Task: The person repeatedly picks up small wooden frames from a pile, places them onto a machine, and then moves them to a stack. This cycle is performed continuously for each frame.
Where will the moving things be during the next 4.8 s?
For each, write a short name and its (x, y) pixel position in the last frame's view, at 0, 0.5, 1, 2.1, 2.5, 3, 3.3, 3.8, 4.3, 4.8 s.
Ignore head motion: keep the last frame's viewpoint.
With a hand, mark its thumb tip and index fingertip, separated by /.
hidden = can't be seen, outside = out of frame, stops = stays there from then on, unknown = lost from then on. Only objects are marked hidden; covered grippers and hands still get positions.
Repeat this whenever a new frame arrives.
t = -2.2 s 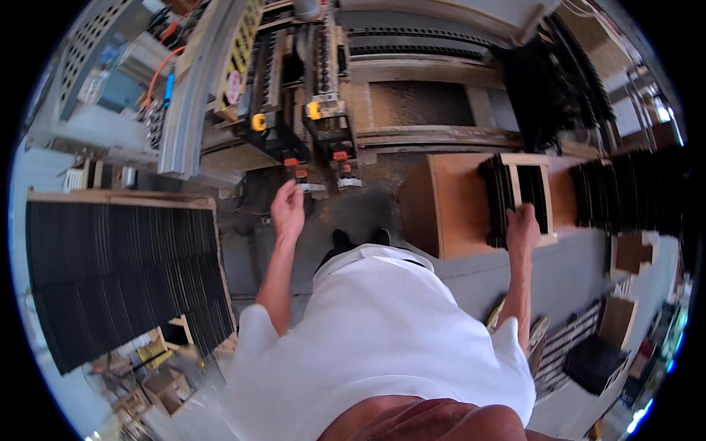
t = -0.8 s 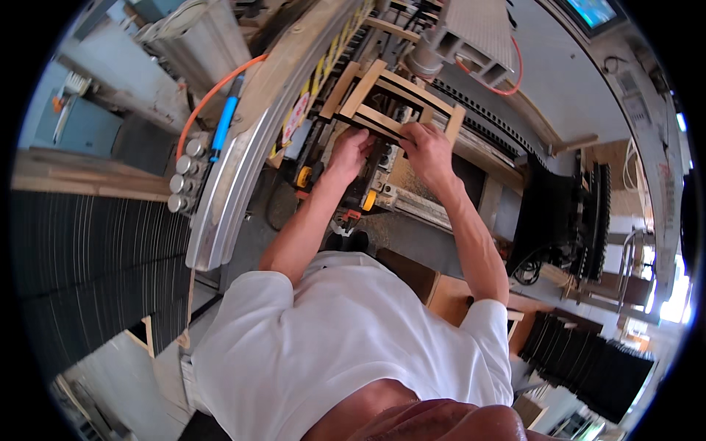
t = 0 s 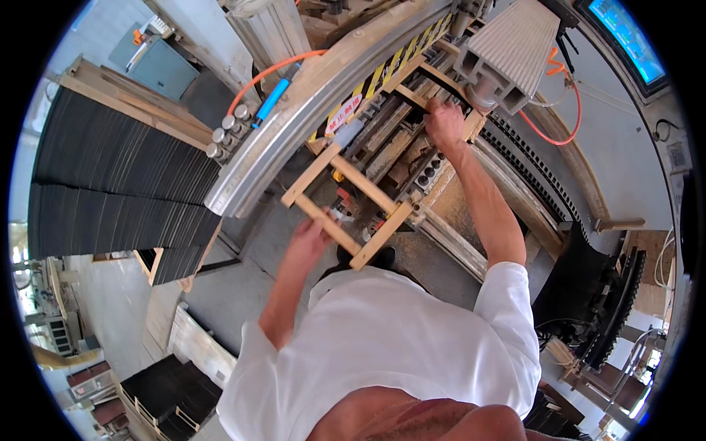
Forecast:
small wooden frame: (347, 206) (293, 229) (293, 230) (295, 238) (242, 252) (153, 294) (157, 247) (143, 262) stops
small wooden frame: (437, 97) (453, 75) (457, 68) (454, 64) (463, 66) (450, 77) stops
left hand: (320, 220)/(327, 210) (273, 239)/(279, 233) (274, 238)/(280, 234) (287, 246)/(290, 243) (239, 269)/(238, 261) (146, 309)/(150, 301) (144, 262)/(149, 262) (140, 266)/(138, 261) (277, 260)/(280, 253) (339, 270)/(342, 265)
right hand: (429, 117)/(433, 109) (441, 92)/(441, 85) (452, 83)/(450, 79) (449, 80)/(448, 75) (451, 76)/(454, 69) (354, 123)/(361, 117) (295, 239)/(296, 235) (322, 266)/(325, 264) (408, 312)/(417, 308) (459, 386)/(468, 388)

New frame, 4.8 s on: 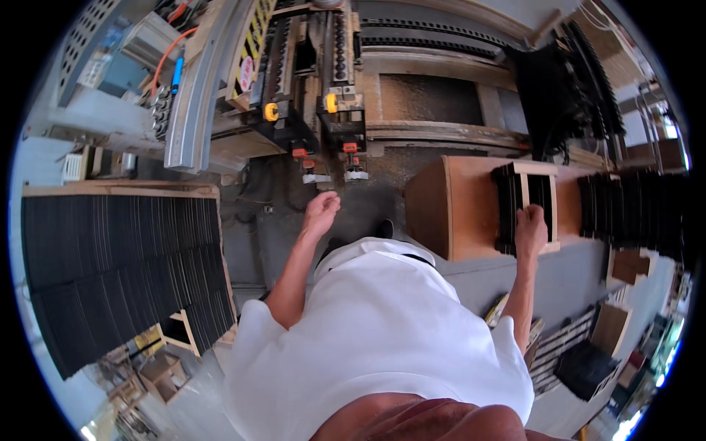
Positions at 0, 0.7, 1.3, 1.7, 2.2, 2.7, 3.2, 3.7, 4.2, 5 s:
small wooden frame: (298, 1) (298, 1) (305, 24) (304, 39) (294, 81) (277, 161) (271, 195) (286, 184) (293, 186) (255, 252)
small wooden frame: (536, 207) (539, 143) (380, 19) (307, 29) (303, 28) (299, 23) (297, 1) stops
left hand: (337, 199)/(336, 195) (305, 21)/(309, 31) (308, 45)/(313, 49) (302, 66)/(313, 61) (294, 108)/(294, 102) (279, 193)/(282, 186) (269, 219)/(274, 215) (285, 204)/(290, 203) (294, 203)/(299, 202) (266, 267)/(263, 264)
right hand: (522, 211)/(531, 207) (534, 175)/(539, 166) (403, 56)/(396, 47) (323, 58)/(315, 48) (308, 50)/(301, 42) (301, 42)/(296, 36) (300, 13)/(296, 10) (299, 10)/(298, 9) (297, 11)/(294, 11) (298, 9)/(297, 5)

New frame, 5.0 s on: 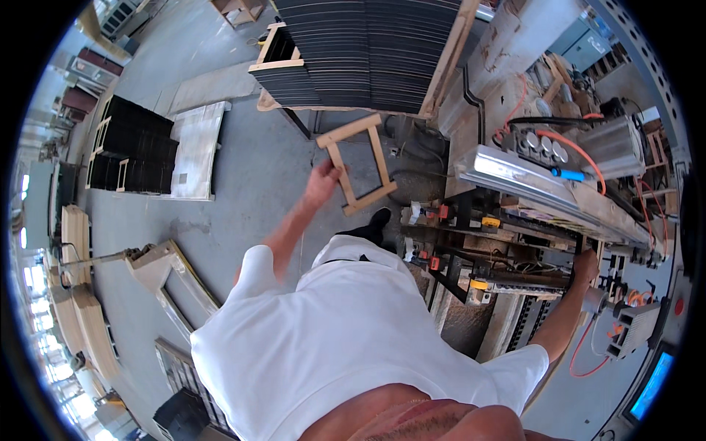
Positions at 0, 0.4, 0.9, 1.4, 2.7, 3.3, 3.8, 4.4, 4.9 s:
small wooden frame: (356, 163) (256, 82) (298, 46) (278, 46) stops
small wooden frame: (590, 259) (589, 273) (589, 273) (589, 273) (589, 273) (589, 273) (589, 273) (565, 263) (550, 265)
small wooden frame: hidden hidden hidden hidden (346, 420) (397, 440) (509, 371) (552, 326) (561, 283)
left hand: (338, 168)/(342, 163) (230, 83)/(243, 82) (282, 42)/(283, 45) (291, 75)/(294, 59) (434, 264)/(443, 259) (575, 259)/(564, 253) (563, 261)/(559, 261) (543, 258)/(543, 256) (528, 247)/(530, 249)
right hand: (581, 258)/(584, 256) (595, 243)/(599, 246) (436, 214)/(440, 213) (401, 228)/(405, 228) (329, 404)/(331, 409) (369, 429)/(370, 434) (470, 377)/(477, 382) (516, 343)/(522, 343) (527, 268)/(539, 266)

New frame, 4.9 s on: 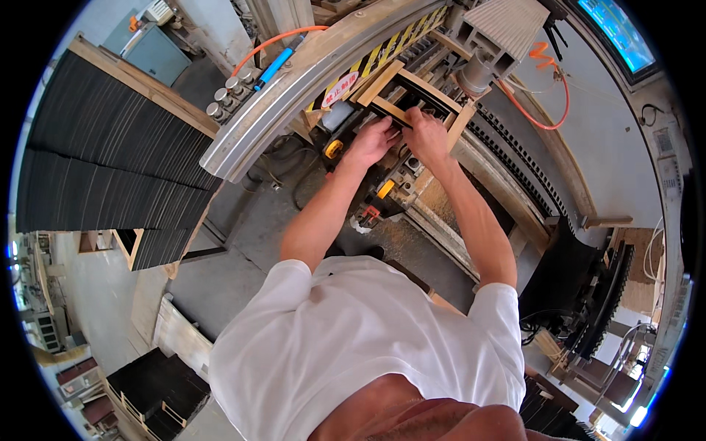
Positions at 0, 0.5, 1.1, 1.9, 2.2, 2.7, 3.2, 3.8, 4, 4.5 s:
small wooden frame: (404, 108) (332, 183) (276, 203) (299, 215) (307, 209) (312, 219) (312, 225) (310, 225) (307, 228) (281, 229)
small wooden frame: (417, 105) (426, 90) (448, 59) (451, 60) (452, 58) (443, 70) (453, 77) (444, 57) stops
left hand: (389, 119)/(393, 118) (313, 197)/(322, 189) (264, 216)/(271, 212) (288, 224)/(293, 222) (299, 215)/(302, 214) (302, 222)/(303, 222) (304, 227)/(305, 227) (308, 227)/(308, 229) (305, 230)/(306, 230) (281, 233)/(280, 230)
right hand: (407, 131)/(411, 117) (419, 109)/(419, 98) (438, 72)/(435, 66) (445, 68)/(441, 67) (446, 70)/(444, 70) (431, 58)/(428, 53) (434, 72)/(432, 64) (434, 62)/(433, 61) (439, 64)/(440, 65) (443, 64)/(443, 60)

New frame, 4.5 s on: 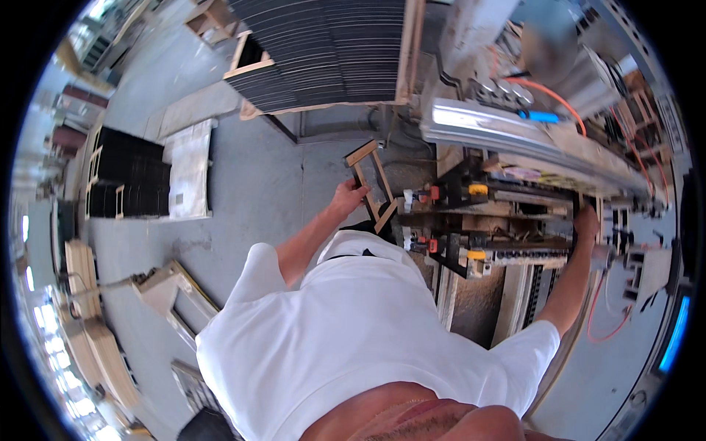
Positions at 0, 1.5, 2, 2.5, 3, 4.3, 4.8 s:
small wooden frame: (371, 185) (244, 54) stops
small wooden frame: (588, 215) hidden hidden hidden (590, 230) (550, 230) (525, 234)
small wooden frame: hidden hidden (357, 414) (363, 415) outside (564, 247) (558, 240)
left hand: (367, 187)/(366, 183) (239, 62)/(243, 58) (356, 194)/(361, 192) (401, 239)/(406, 237) (526, 219)/(524, 219) (523, 228)/(529, 228) (509, 222)/(514, 219)
right hand: (581, 213)/(584, 210) (376, 228)/(378, 232) (400, 369)/(407, 375) (360, 401)/(365, 406) (370, 429)/(372, 434) (535, 257)/(544, 253) (536, 239)/(546, 230)

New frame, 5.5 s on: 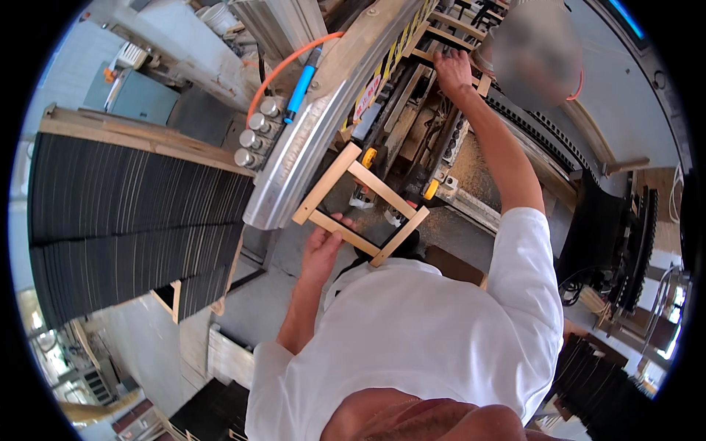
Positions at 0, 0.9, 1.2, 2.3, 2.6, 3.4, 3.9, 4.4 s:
small wooden frame: (361, 204) (333, 219) (347, 225) (312, 248) (286, 272) (167, 277) (160, 293) (160, 293)
small wooden frame: (450, 55) (457, 38) (447, 36) (453, 41) (449, 36) (458, 46) stops
left hand: (339, 234)/(340, 217) (319, 237)/(318, 229) (332, 241)/(331, 233) (307, 254)/(304, 251) (280, 284)/(277, 278) (158, 291)/(163, 289) (184, 293)/(171, 287) (183, 287)/(167, 283)
right hand: (445, 70)/(444, 61) (448, 47)/(445, 43) (443, 46)/(438, 43) (448, 46)/(448, 40) (445, 43)/(444, 38) (360, 184)/(357, 177) (374, 228)/(375, 219) (440, 257)/(444, 248)

